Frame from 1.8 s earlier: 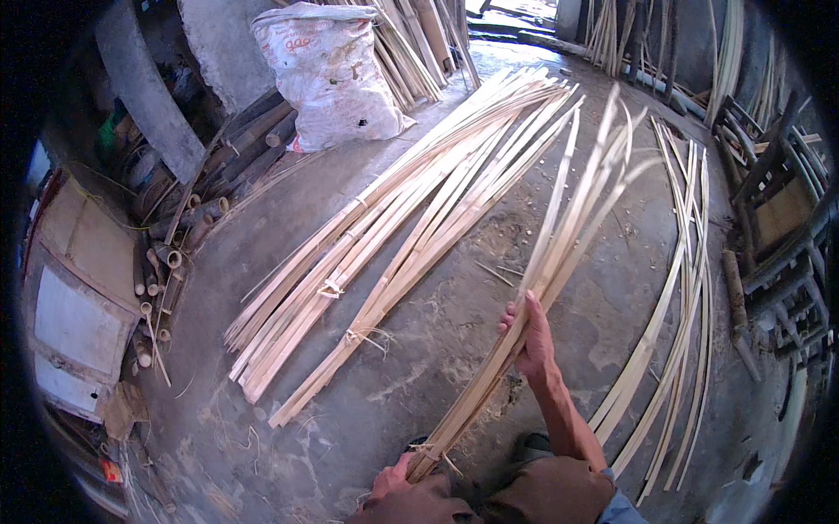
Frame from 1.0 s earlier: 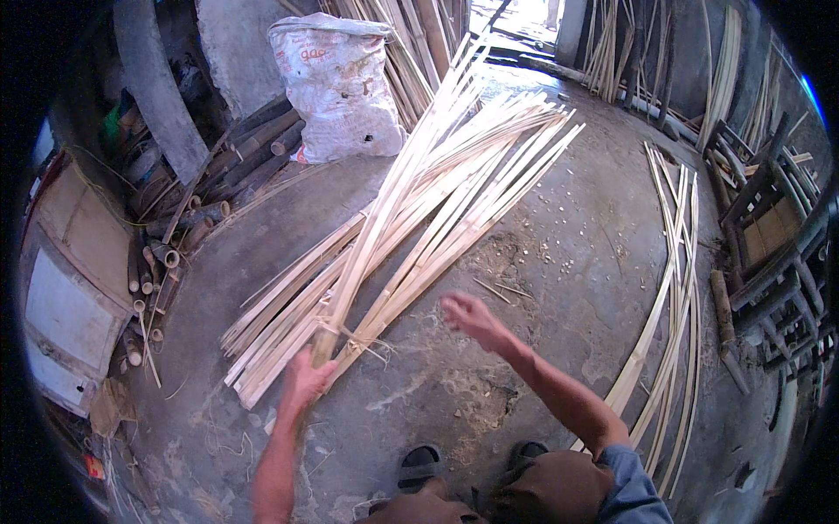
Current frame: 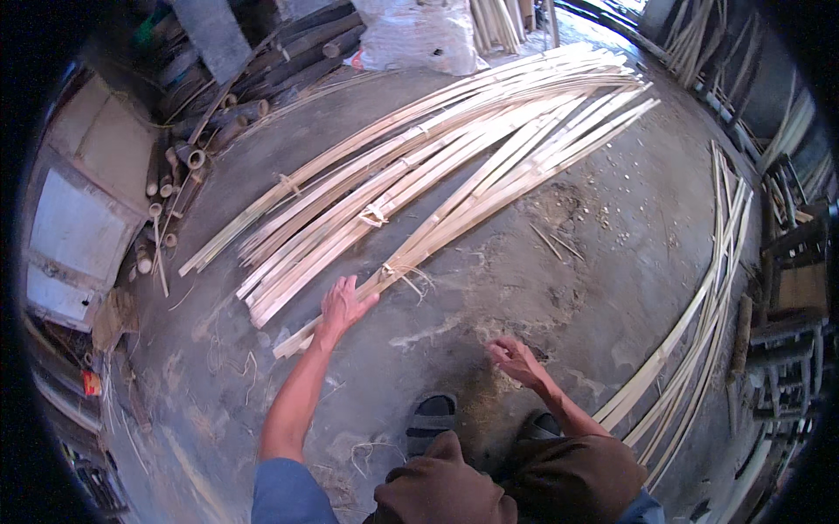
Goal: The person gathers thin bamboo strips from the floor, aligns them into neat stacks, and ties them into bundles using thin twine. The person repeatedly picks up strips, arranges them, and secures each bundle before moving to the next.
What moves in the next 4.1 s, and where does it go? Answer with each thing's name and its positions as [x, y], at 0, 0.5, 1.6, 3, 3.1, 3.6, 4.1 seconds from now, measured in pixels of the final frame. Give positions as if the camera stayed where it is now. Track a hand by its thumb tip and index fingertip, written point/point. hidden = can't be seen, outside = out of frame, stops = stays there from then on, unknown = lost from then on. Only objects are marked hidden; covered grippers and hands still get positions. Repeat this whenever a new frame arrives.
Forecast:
bundle of wide bamboo strips: [452, 219] [481, 215] [539, 270] [557, 189] [583, 153] [564, 215] [585, 268]
thin bamboo twine: [397, 272] [405, 276] [464, 380] hidden hidden [375, 433] [480, 364]
left hand: [371, 298]/[353, 279] [374, 317]/[358, 298] [439, 422]/[414, 414] [364, 425]/[342, 416] [358, 426]/[336, 418] [349, 418]/[326, 404] [453, 403]/[427, 389]
right hand: [493, 346]/[491, 346] [485, 334]/[481, 335] [562, 255]/[518, 247] [379, 461]/[346, 343] [349, 503]/[310, 372] [519, 246]/[477, 232] [564, 263]/[546, 263]

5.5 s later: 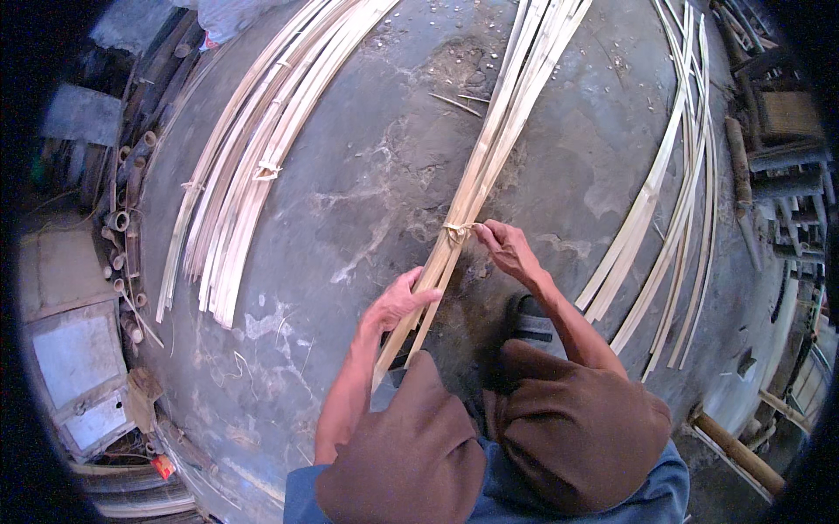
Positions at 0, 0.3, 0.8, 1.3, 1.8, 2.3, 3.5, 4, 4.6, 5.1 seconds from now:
thin bamboo twine: [460, 231] [458, 237] [463, 240] [466, 238] [465, 236] [463, 233] [473, 238] [469, 231] [461, 240] [465, 258]
left hand: [438, 290]/[437, 276] [444, 299]/[444, 278] [448, 298]/[444, 285] [448, 297]/[446, 282] [453, 298]/[450, 283] [452, 300]/[442, 280] [454, 298]/[446, 283] [453, 298]/[446, 282] [453, 296]/[447, 275] [458, 250]/[453, 244]
right hand: [480, 229]/[485, 237] [466, 257]/[477, 262] [474, 263]/[478, 260] [500, 241]/[506, 243] [501, 275]/[494, 263] [466, 254]/[473, 241] [491, 242]/[487, 256] [512, 207]/[514, 200] [482, 224]/[477, 221] [504, 286]/[495, 277]

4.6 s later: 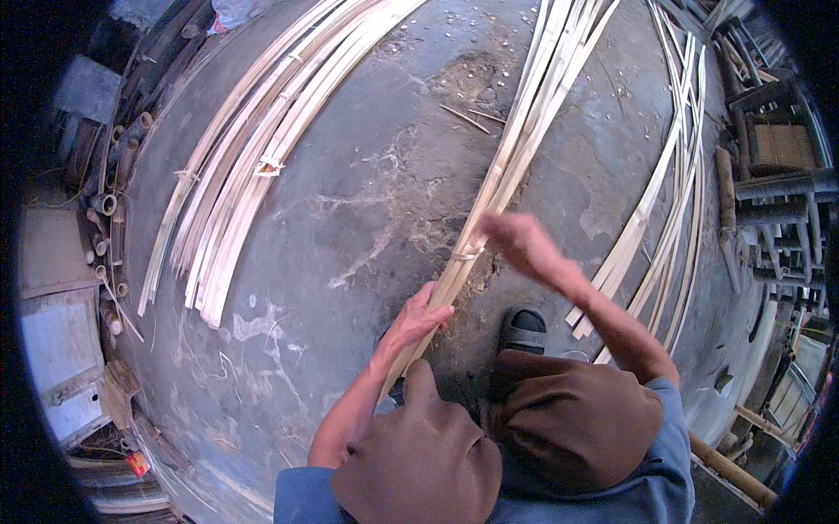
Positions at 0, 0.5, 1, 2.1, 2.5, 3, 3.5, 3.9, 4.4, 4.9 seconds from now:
bundle of wide bamboo strips: [505, 177] [502, 178] [501, 182] [501, 183] [501, 182] [501, 181] [500, 178] [512, 154] [504, 151] [432, 158]
thin bamboo twine: [467, 254] [469, 271] [465, 260] [459, 256] [460, 242] [445, 232] [641, 246] [326, 113] stops
left hand: [450, 308]/[443, 286] [458, 263]/[454, 256] [450, 258]/[448, 248] [437, 255]/[437, 256] [438, 252]/[436, 253] [426, 247]/[425, 257] [426, 259]/[427, 264] [473, 275]/[449, 237] [440, 293]/[423, 242] [404, 332]/[391, 290]
right hand: [486, 240]/[481, 237] [505, 300]/[497, 291] [486, 255]/[473, 265] [477, 255]/[471, 228] [457, 263]/[485, 220] [471, 255]/[484, 240] [631, 232]/[625, 234] [496, 173]/[496, 143] [518, 138]/[477, 146] [388, 188]/[376, 199]

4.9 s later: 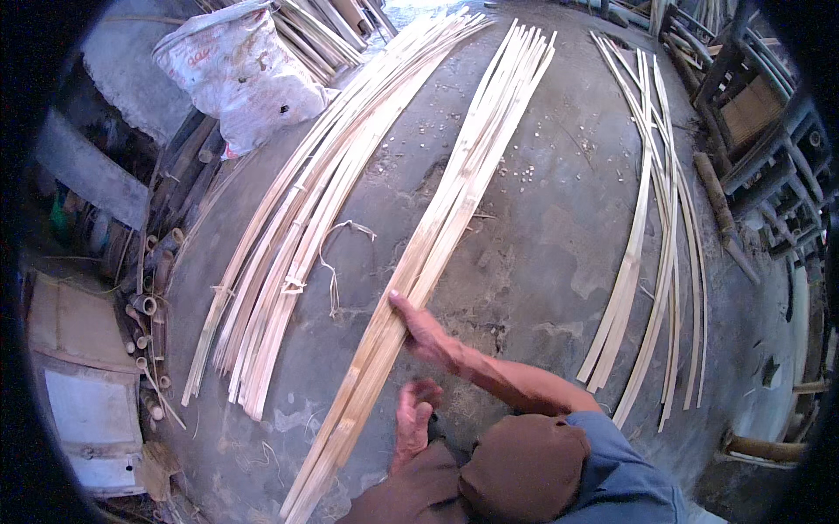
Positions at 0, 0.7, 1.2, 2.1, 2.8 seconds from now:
bundle of wide bamboo strips: [426, 262] [375, 255] [312, 256] [284, 295] [214, 371]
left hand: [418, 410]/[408, 378] [215, 514]/[201, 490] outside [226, 399]/[195, 364] unknown
right hand: [393, 294]/[387, 304] [471, 191]/[421, 189] [410, 158]/[355, 167] [281, 289]/[260, 309] [295, 360]/[200, 290]

